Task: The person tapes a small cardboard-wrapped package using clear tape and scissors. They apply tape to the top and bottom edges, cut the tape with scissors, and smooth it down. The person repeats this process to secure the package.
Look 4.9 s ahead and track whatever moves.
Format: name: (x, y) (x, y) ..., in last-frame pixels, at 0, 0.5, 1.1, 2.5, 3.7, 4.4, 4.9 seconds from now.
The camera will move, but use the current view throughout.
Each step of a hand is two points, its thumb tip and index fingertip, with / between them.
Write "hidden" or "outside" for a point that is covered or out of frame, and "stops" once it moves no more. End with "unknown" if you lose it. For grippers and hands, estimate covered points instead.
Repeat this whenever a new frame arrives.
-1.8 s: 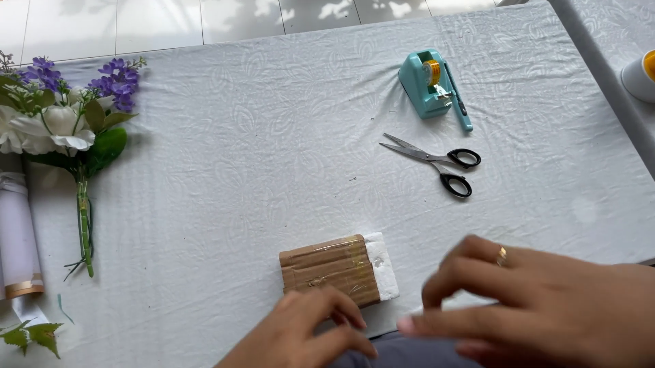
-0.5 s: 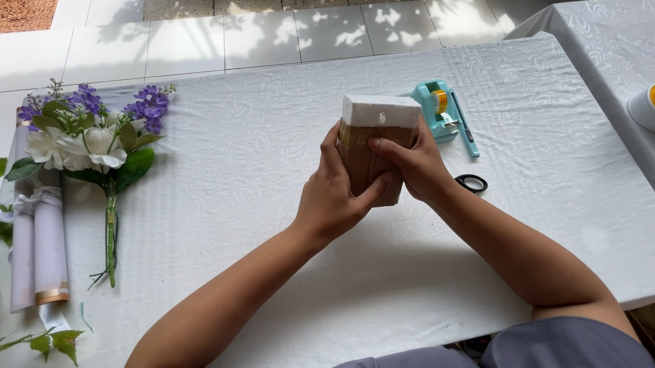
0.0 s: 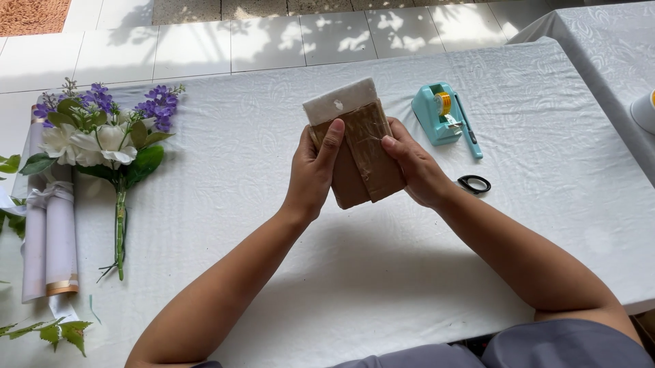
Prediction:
cardboard-wrapped white foam block: (354, 144) (350, 145) (361, 211) (341, 149) (347, 174) (340, 267) (351, 264)
left hand: (342, 118)/(345, 128) (378, 141)/(340, 128) (386, 219)/(360, 186) (351, 146)/(321, 141) (358, 180)/(333, 155) (340, 259)/(363, 238) (341, 252)/(338, 218)
right hand: (384, 138)/(365, 117) (377, 142)/(364, 126) (365, 193)/(355, 165) (454, 103)/(453, 118) (452, 130)/(455, 150) (458, 135)/(460, 151) (456, 134)/(468, 152)

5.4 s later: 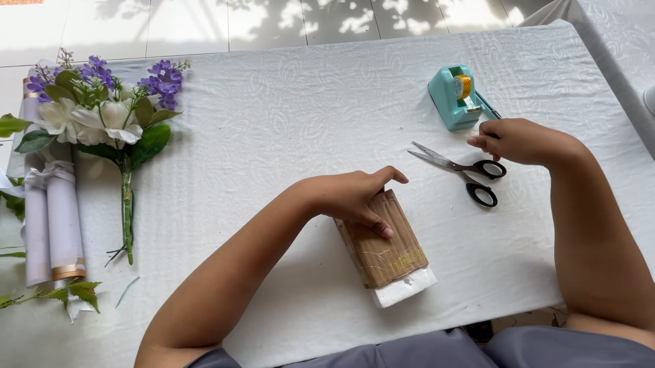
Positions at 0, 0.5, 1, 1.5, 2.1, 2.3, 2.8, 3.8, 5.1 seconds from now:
cardboard-wrapped white foam block: (384, 246) (391, 243) (388, 246) (391, 253) (390, 251) (390, 253) (392, 255) (395, 254) (403, 266)
left hand: (392, 237)/(402, 184) (391, 186)/(373, 164) (373, 240)/(357, 203) (384, 237)/(375, 202) (382, 237)/(373, 206) (382, 235)/(371, 205) (375, 223)/(374, 205) (374, 225)/(376, 204) (384, 244)/(376, 211)
right hand: (468, 139)/(490, 157) (416, 253)/(429, 249) (410, 259)/(423, 252) (409, 251)/(424, 246) (383, 223)/(397, 217) (383, 222)/(399, 217) (382, 221)/(402, 211) (391, 215)/(409, 218) (384, 228)/(408, 226)

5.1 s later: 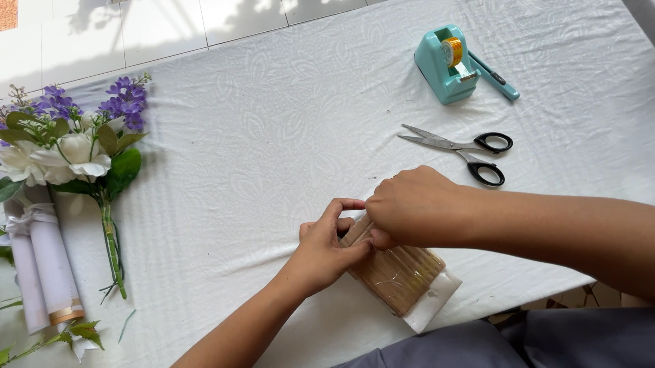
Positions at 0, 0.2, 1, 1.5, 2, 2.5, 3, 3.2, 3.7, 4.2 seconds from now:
cardboard-wrapped white foam block: (400, 268) (401, 269) (401, 263) (401, 262) (401, 262) (400, 259) (399, 263) (398, 264) (433, 259) (449, 240)
left hand: (377, 248)/(367, 210) (377, 247)/(366, 211) (371, 235)/(373, 212) (372, 235)/(372, 237) (377, 227)/(354, 242) (378, 223)/(368, 241) (373, 225)/(362, 242) (383, 232)/(373, 223) (410, 247)/(404, 248) (413, 246)/(419, 245)
right hand: (376, 229)/(402, 223) (375, 229)/(403, 224) (410, 224)/(395, 228) (403, 219)/(373, 216) (384, 215)/(366, 206) (379, 222)/(361, 205) (388, 215)/(363, 200) (384, 215)/(372, 199) (413, 233)/(418, 229) (414, 229)/(388, 203)

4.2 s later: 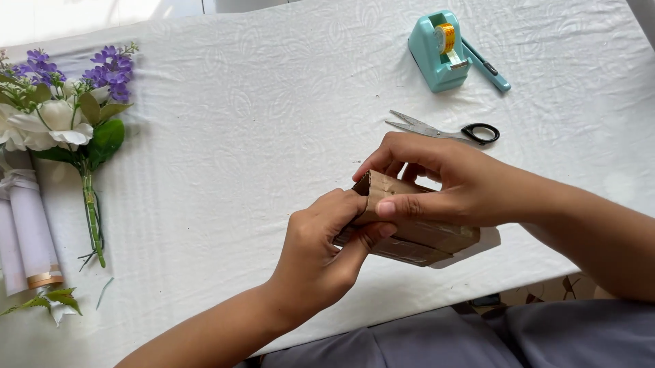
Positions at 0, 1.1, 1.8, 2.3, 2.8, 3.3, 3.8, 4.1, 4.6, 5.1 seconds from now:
cardboard-wrapped white foam block: (419, 223) (354, 150) (354, 150) (354, 150) (358, 153) (375, 180) (376, 183) (376, 227) (381, 243) (381, 242)
left hand: (380, 225)/(385, 224) (294, 182)/(293, 175) (335, 173)/(314, 163) (300, 155)/(292, 140) (309, 184)/(355, 156) (370, 158)/(367, 135) (381, 148)/(351, 152) (384, 191)/(355, 197) (370, 198)/(363, 212) (362, 206)/(342, 212)
right hand: (381, 208)/(360, 182) (448, 50)/(445, 61) (471, 56)/(470, 67) (465, 75)/(469, 90) (475, 84)/(476, 92) (482, 168)/(476, 173) (463, 165)/(460, 168) (464, 193)/(459, 193) (401, 187)/(363, 167) (389, 177)/(357, 163)

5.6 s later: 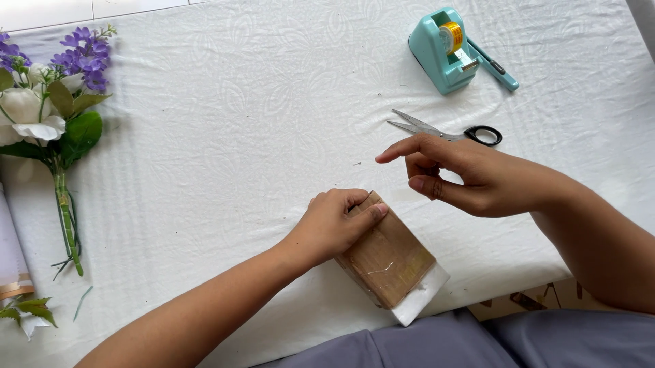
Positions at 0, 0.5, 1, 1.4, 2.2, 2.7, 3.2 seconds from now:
cardboard-wrapped white foam block: (390, 258) (398, 245) (396, 243) (398, 242) (402, 241) (396, 248) (399, 180)
left hand: (383, 207)/(347, 219) (341, 210)/(361, 199) (356, 202)/(371, 209) (377, 200)/(384, 209) (387, 202)/(376, 207) (378, 215)/(380, 206) (364, 134)/(382, 130)
right hand: (415, 181)/(381, 164) (393, 223)/(353, 213) (397, 201)/(361, 187) (395, 197)/(360, 185) (397, 191)/(394, 181) (391, 198)/(396, 192) (396, 216)/(384, 154)

